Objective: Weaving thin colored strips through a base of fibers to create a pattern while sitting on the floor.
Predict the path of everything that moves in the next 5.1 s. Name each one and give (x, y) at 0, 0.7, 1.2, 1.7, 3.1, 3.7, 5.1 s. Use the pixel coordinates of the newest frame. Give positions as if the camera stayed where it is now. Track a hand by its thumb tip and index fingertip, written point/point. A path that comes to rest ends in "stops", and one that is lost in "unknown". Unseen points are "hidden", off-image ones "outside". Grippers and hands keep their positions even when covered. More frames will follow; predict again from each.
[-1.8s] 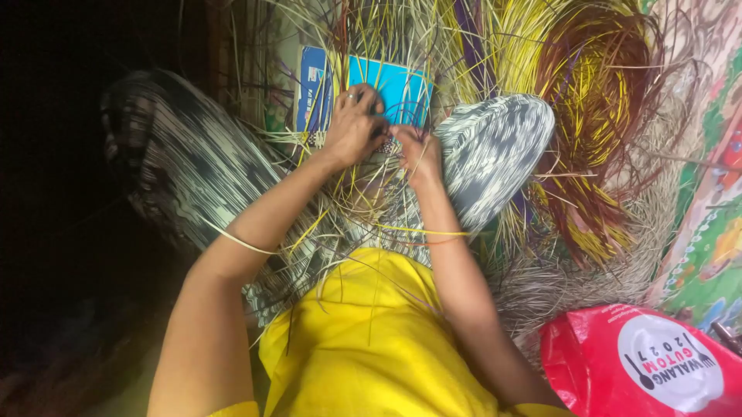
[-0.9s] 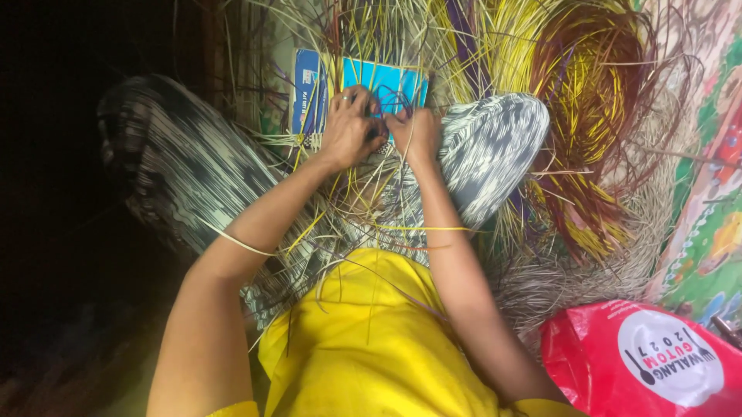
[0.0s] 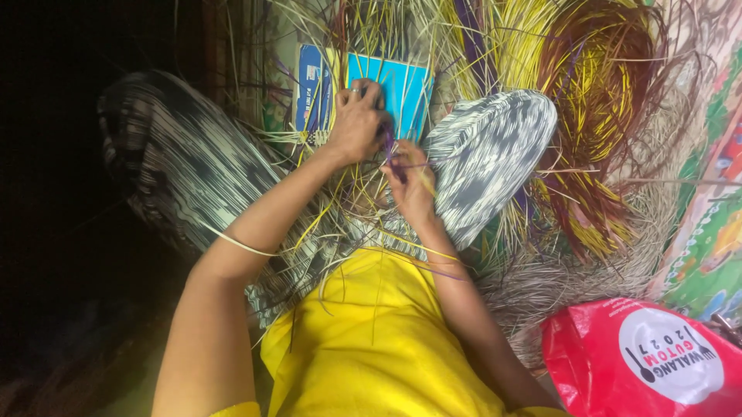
bunch of purple and straw-colored weaving strips: (393, 156) (409, 137) (412, 128) (407, 135) (410, 189) (420, 103) (402, 142)
right hand: (382, 167)/(398, 145) (409, 142)/(410, 138) (407, 139)/(409, 137) (399, 148)/(405, 151) (386, 222)/(375, 216) (401, 109)/(406, 107) (390, 156)/(391, 156)

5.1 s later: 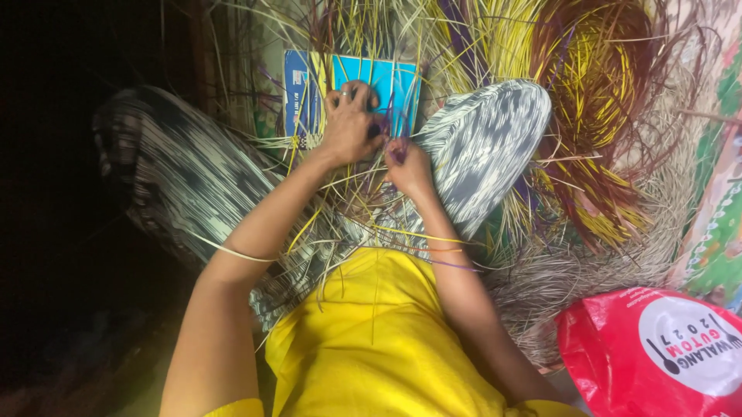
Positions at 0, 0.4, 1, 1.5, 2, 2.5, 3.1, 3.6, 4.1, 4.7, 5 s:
bunch of purple and straw-colored weaving strips: (395, 144) (414, 140) (410, 147) (413, 119) (404, 122) (402, 127) (393, 133) (401, 96) (402, 110) (389, 159) (398, 152)
right hand: (384, 158)/(385, 158) (397, 139)/(397, 138) (394, 150)/(396, 157) (406, 131)/(404, 122) (401, 142)/(400, 141) (401, 143)/(401, 134) (403, 149)/(395, 145) (388, 104)/(399, 101) (398, 119)/(400, 121) (377, 175)/(379, 173) (383, 160)/(385, 152)

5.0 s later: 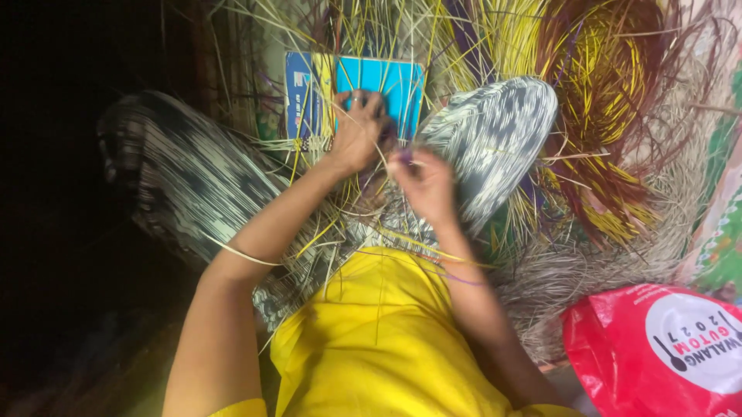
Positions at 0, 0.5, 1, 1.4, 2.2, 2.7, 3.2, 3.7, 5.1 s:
bunch of purple and straw-colored weaving strips: (402, 154) (401, 158) (419, 138) (425, 96) (410, 97) (405, 98) (414, 151) (388, 161) (423, 132)
right hand: (387, 163)/(389, 155) (394, 155)/(389, 158) (407, 142)/(404, 146) (418, 91)/(417, 87) (407, 105)/(405, 103) (397, 105)/(405, 110) (401, 162)/(401, 157) (395, 192)/(396, 179) (411, 137)/(410, 144)

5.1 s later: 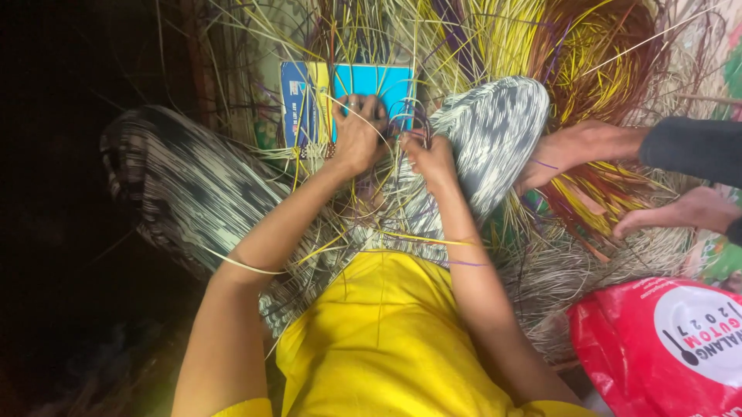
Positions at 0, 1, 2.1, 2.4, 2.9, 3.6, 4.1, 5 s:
bunch of purple and straw-colored weaving strips: (417, 132) (412, 114) (392, 154) (388, 160) (391, 159) (399, 135) (414, 114) (409, 107)
right hand: (406, 137)/(405, 144) (404, 127)/(409, 132) (387, 166)/(392, 156) (397, 181)/(393, 168) (396, 174)/(393, 166) (396, 153)/(403, 160) (412, 117)/(411, 119) (423, 128)/(432, 123)

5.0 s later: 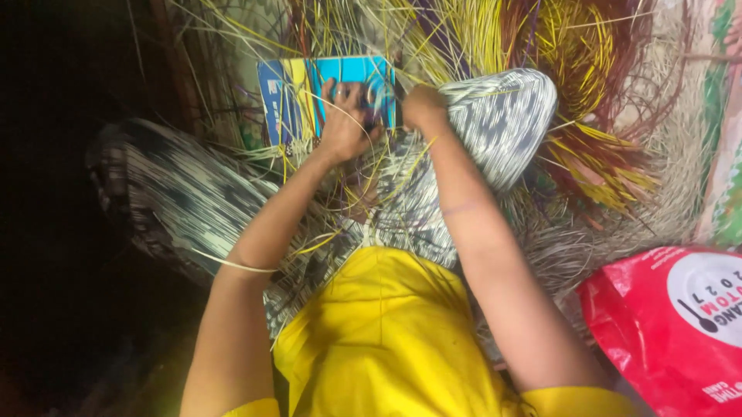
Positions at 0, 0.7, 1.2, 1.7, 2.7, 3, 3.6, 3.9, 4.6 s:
bunch of purple and straw-colored weaving strips: (392, 100) (383, 97) (382, 99) (392, 93) (395, 104) (402, 113) (399, 143) (404, 148) (408, 145)
right hand: (408, 119)/(417, 113) (395, 118)/(404, 117) (404, 121)/(399, 98) (388, 100)/(407, 89) (392, 125)/(394, 127) (393, 135)/(396, 133) (393, 170)/(386, 164) (392, 172)/(388, 149) (384, 166)/(385, 152)

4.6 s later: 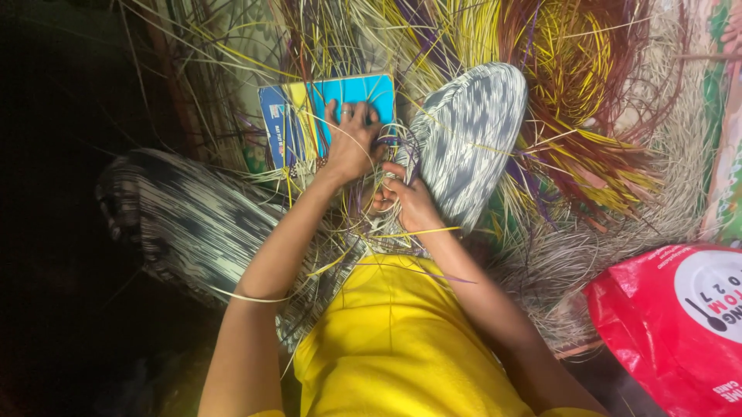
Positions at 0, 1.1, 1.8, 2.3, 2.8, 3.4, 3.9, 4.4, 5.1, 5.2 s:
bunch of purple and straw-colored weaving strips: (408, 156) (407, 116) (401, 102) (400, 101) (392, 111) (399, 139) (395, 136) (401, 97) (416, 104) (418, 106)
right hand: (386, 180)/(387, 165) (394, 127)/(403, 132) (401, 108)/(404, 115) (396, 109)/(395, 114) (388, 137)/(390, 127) (383, 177)/(381, 170) (387, 167)/(394, 171) (399, 106)/(396, 107) (410, 110)/(407, 105) (416, 113)/(409, 112)

